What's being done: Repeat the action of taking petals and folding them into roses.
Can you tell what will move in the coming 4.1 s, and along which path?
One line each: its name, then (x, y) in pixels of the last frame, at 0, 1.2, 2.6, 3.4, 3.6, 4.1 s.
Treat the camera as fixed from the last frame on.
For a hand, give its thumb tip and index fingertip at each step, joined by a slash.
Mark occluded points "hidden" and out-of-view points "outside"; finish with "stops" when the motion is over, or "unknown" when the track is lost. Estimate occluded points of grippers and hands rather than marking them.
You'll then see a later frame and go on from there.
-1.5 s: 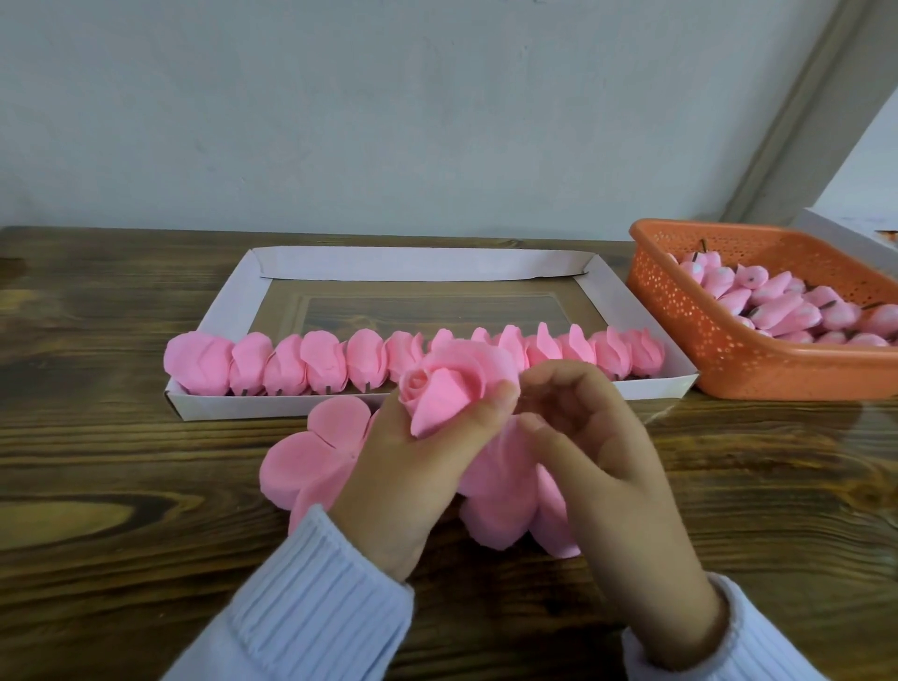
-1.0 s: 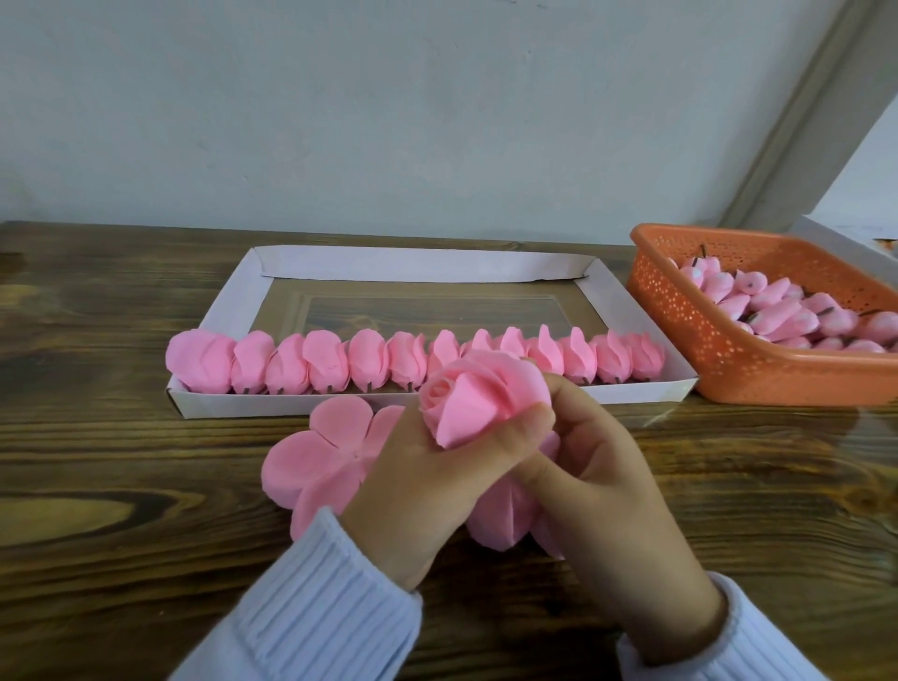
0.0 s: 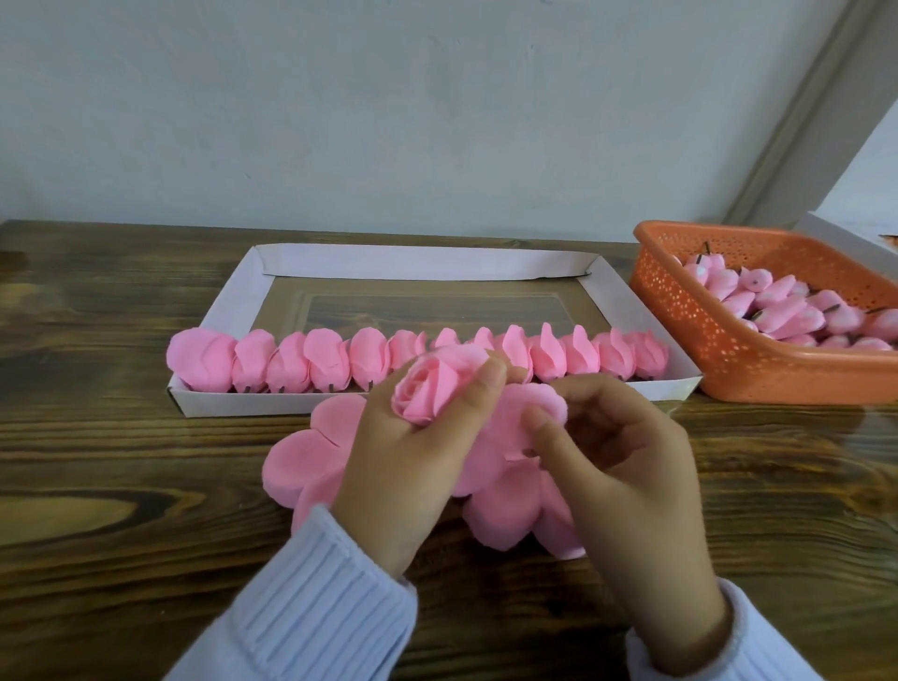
pink foam rose: (449, 390) (496, 420) (448, 396) (493, 416) (488, 409) (468, 389)
left hand: (499, 369)/(517, 373) (561, 442)/(568, 431) (524, 398)/(525, 397) (572, 428)/(559, 423) (575, 421)/(541, 438) (544, 416)/(527, 400)
right hand: (518, 412)/(521, 412) (574, 392)/(563, 394) (494, 438)/(457, 410) (553, 399)/(548, 412) (581, 393)/(556, 405) (521, 414)/(495, 423)

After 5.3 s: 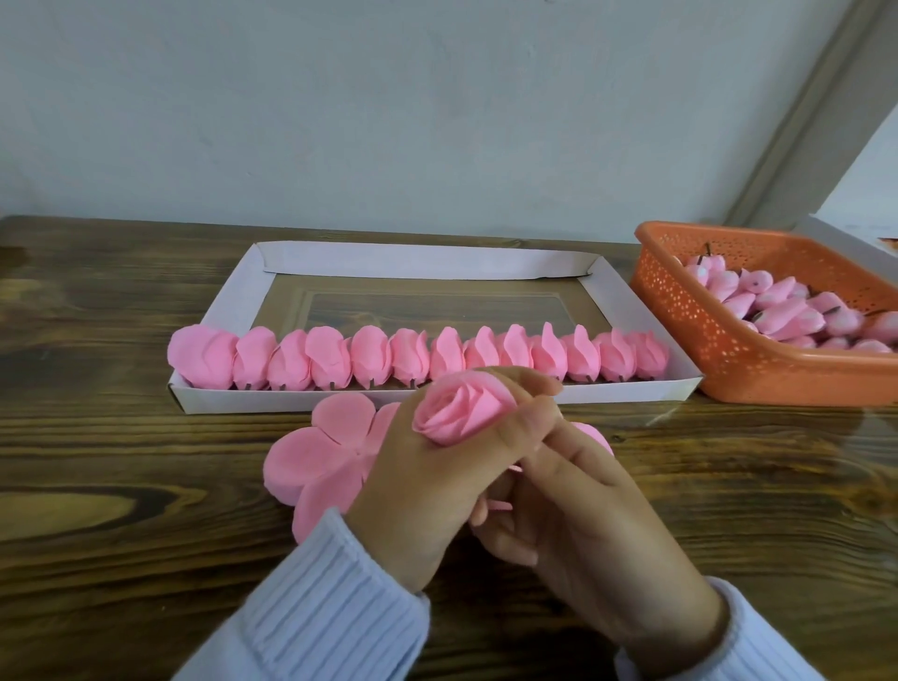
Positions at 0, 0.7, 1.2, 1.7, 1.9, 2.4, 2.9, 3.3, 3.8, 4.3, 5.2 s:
pink foam rose: (463, 407) (448, 409) (457, 415) (464, 417) (463, 419) (487, 443) (509, 463) (499, 457) (454, 413) (464, 414) (508, 393)
left hand: (559, 422)/(559, 432) (552, 406)/(552, 431) (547, 411)/(548, 434) (555, 413)/(568, 433) (556, 415)/(565, 434) (531, 412)/(528, 404) (560, 426)/(547, 407) (553, 417)/(568, 405) (538, 371)/(536, 387) (567, 419)/(568, 453) (559, 411)/(588, 392)
right hand: (503, 427)/(456, 424) (500, 441)/(446, 400) (503, 435)/(452, 411) (502, 427)/(446, 446) (499, 434)/(446, 439) (514, 434)/(485, 360) (508, 481)/(482, 371) (505, 418)/(467, 379) (463, 473)/(470, 425) (507, 438)/(451, 416) (529, 406)/(457, 425)

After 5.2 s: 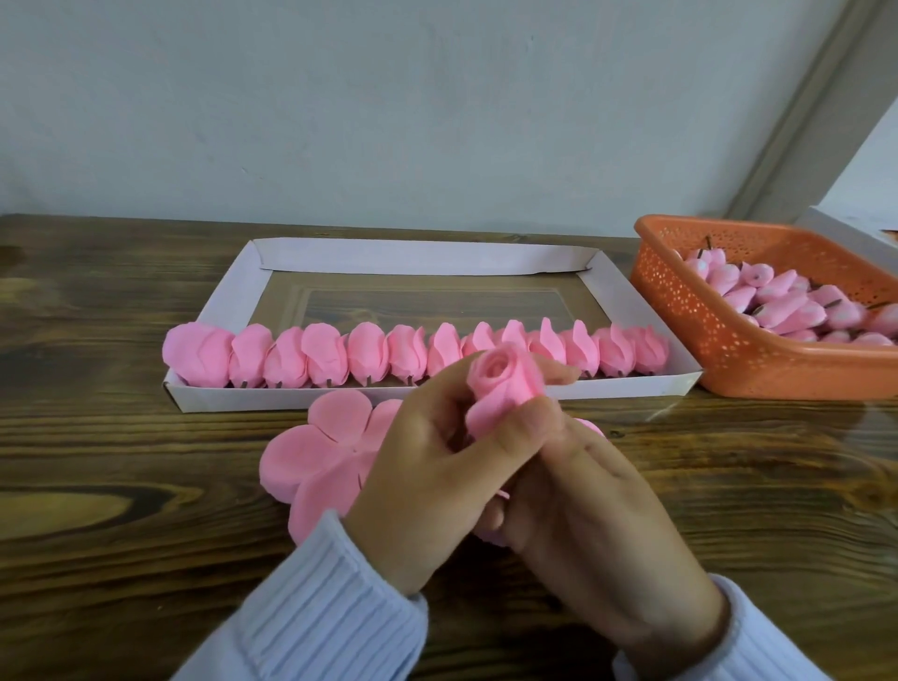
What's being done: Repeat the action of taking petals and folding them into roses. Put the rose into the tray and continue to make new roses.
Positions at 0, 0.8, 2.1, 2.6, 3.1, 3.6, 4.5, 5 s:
pink foam rose: (502, 389) (505, 364) (245, 298) (237, 326) (237, 317) (241, 316) (233, 317) (233, 317)
left hand: (554, 407)/(585, 387) (519, 363)/(532, 345) (235, 285)/(249, 292) (248, 299)/(235, 309) (258, 263)/(262, 267) (250, 304)/(259, 308) (481, 246)/(491, 224) (489, 419)/(487, 408)
right hand: (525, 402)/(453, 422) (542, 380)/(463, 414) (524, 404)/(462, 407) (518, 407)/(462, 407) (523, 410)/(465, 406) (526, 408)/(467, 406) (619, 369)/(635, 369) (626, 378)/(636, 377)

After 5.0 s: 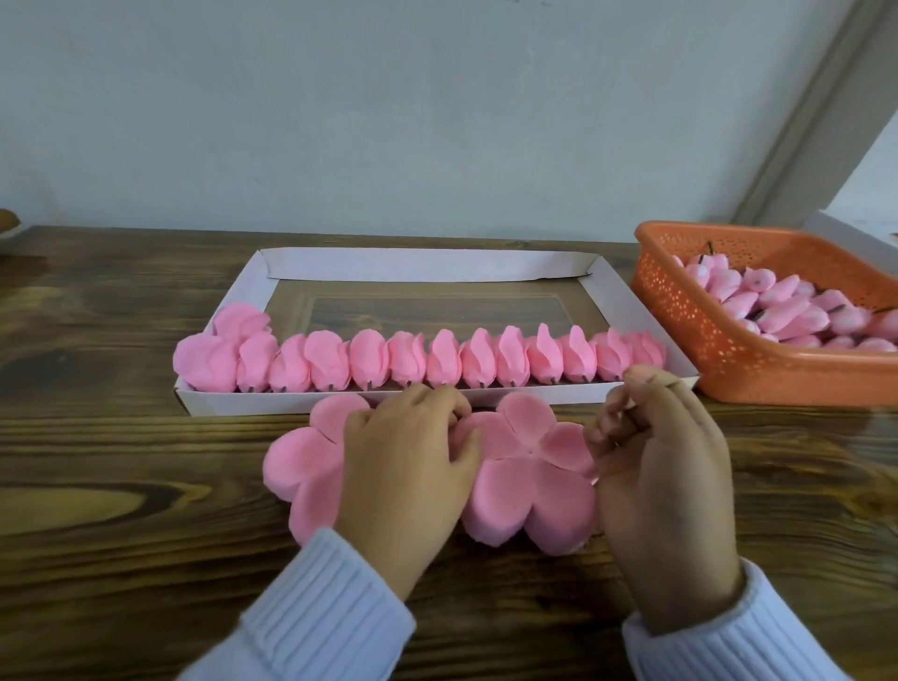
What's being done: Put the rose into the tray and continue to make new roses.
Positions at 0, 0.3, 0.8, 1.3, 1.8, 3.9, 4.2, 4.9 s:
pink five-petal sheet: (532, 456) (530, 457) (533, 451) (510, 414) (528, 420) (492, 446) (489, 445) (487, 423)
left hand: (483, 423)/(482, 411) (481, 422)/(479, 421) (485, 427)/(488, 427) (470, 377)/(458, 399) (503, 402)/(510, 404) (512, 436)/(522, 449) (495, 428)/(524, 443) (488, 423)/(492, 422)
right hand: (616, 383)/(624, 382) (609, 385)/(617, 382) (590, 396)/(596, 387) (515, 396)/(518, 370) (520, 400)/(560, 356) unknown

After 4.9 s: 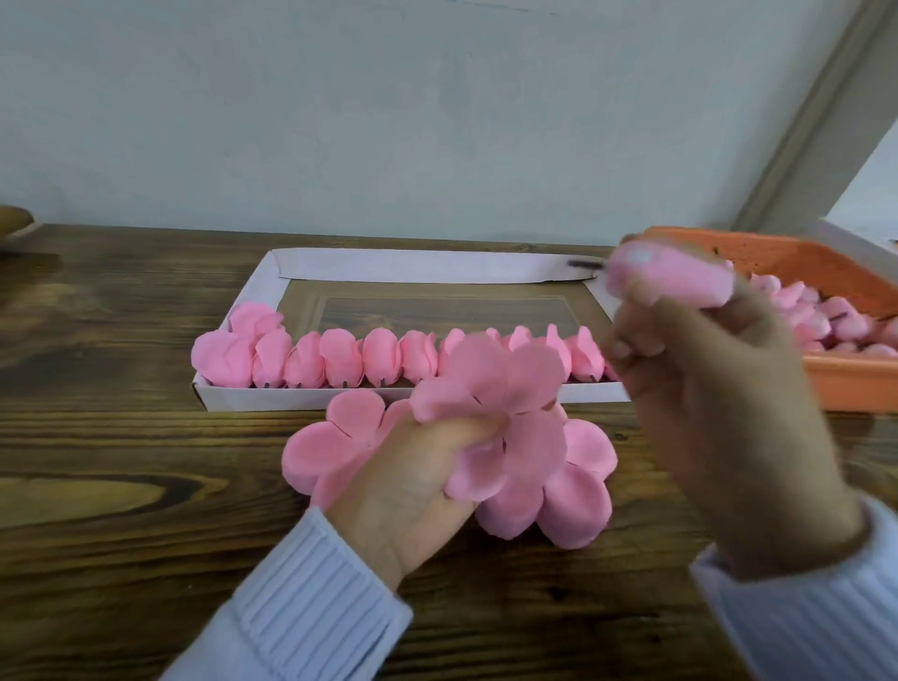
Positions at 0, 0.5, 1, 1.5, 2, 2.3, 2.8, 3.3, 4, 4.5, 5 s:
pink five-petal sheet: (502, 418) (480, 401) (475, 407) (492, 418) (510, 418) (509, 418) (511, 424) (515, 429) (527, 440) (531, 447) (528, 463)
pink rose bud with stem: (669, 275) (542, 397) (523, 397) (517, 393) (520, 382) (495, 394) (482, 404) (478, 392) (498, 406) (503, 422) (499, 417)
left hand: (503, 418)/(508, 417) (492, 395)/(532, 375) (461, 367)/(524, 360) (498, 370)/(550, 376) (524, 446)/(562, 375) (534, 429)/(550, 396) (512, 427)/(521, 427) (516, 416)/(538, 403) (537, 429)/(561, 411) (547, 440)/(566, 415) (544, 433)/(574, 443)
right hand: (610, 298)/(623, 269) (511, 396)/(518, 377) (496, 402)/(497, 372) (496, 406)/(492, 375) (494, 399)/(520, 362) (491, 400)/(489, 366) (532, 387)/(544, 337) (525, 386)/(527, 392) (520, 389)/(523, 389) (506, 399)/(511, 401) (509, 403)/(519, 385)

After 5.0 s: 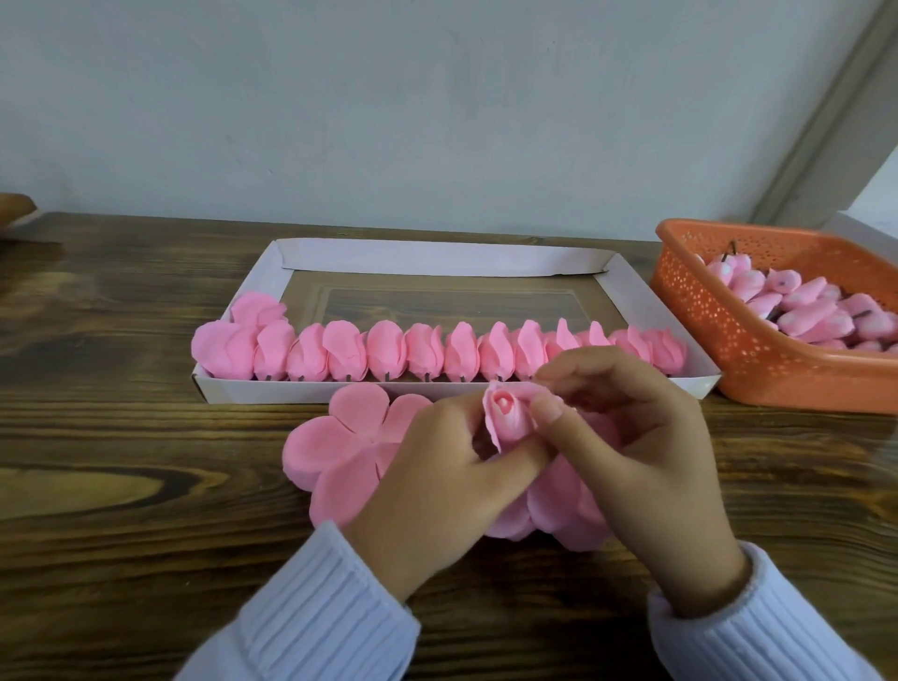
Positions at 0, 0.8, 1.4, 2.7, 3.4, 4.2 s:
pink five-petal sheet: (540, 463) (519, 481) (498, 433) (496, 405) (496, 428) (502, 422)
pink rose bud with stem: (509, 414) (500, 420) (455, 388) (473, 388) (458, 387) (449, 385)
left hand: (557, 432)/(590, 443) (531, 453)/(553, 457) (516, 378)/(534, 346) (557, 424)/(554, 416) (518, 388)/(556, 365) (514, 368)/(533, 346)
right hand: (521, 400)/(531, 381) (503, 428)/(509, 381) (524, 386)/(536, 390) (495, 421)/(501, 379) (485, 436)/(481, 379) (530, 396)/(533, 401)

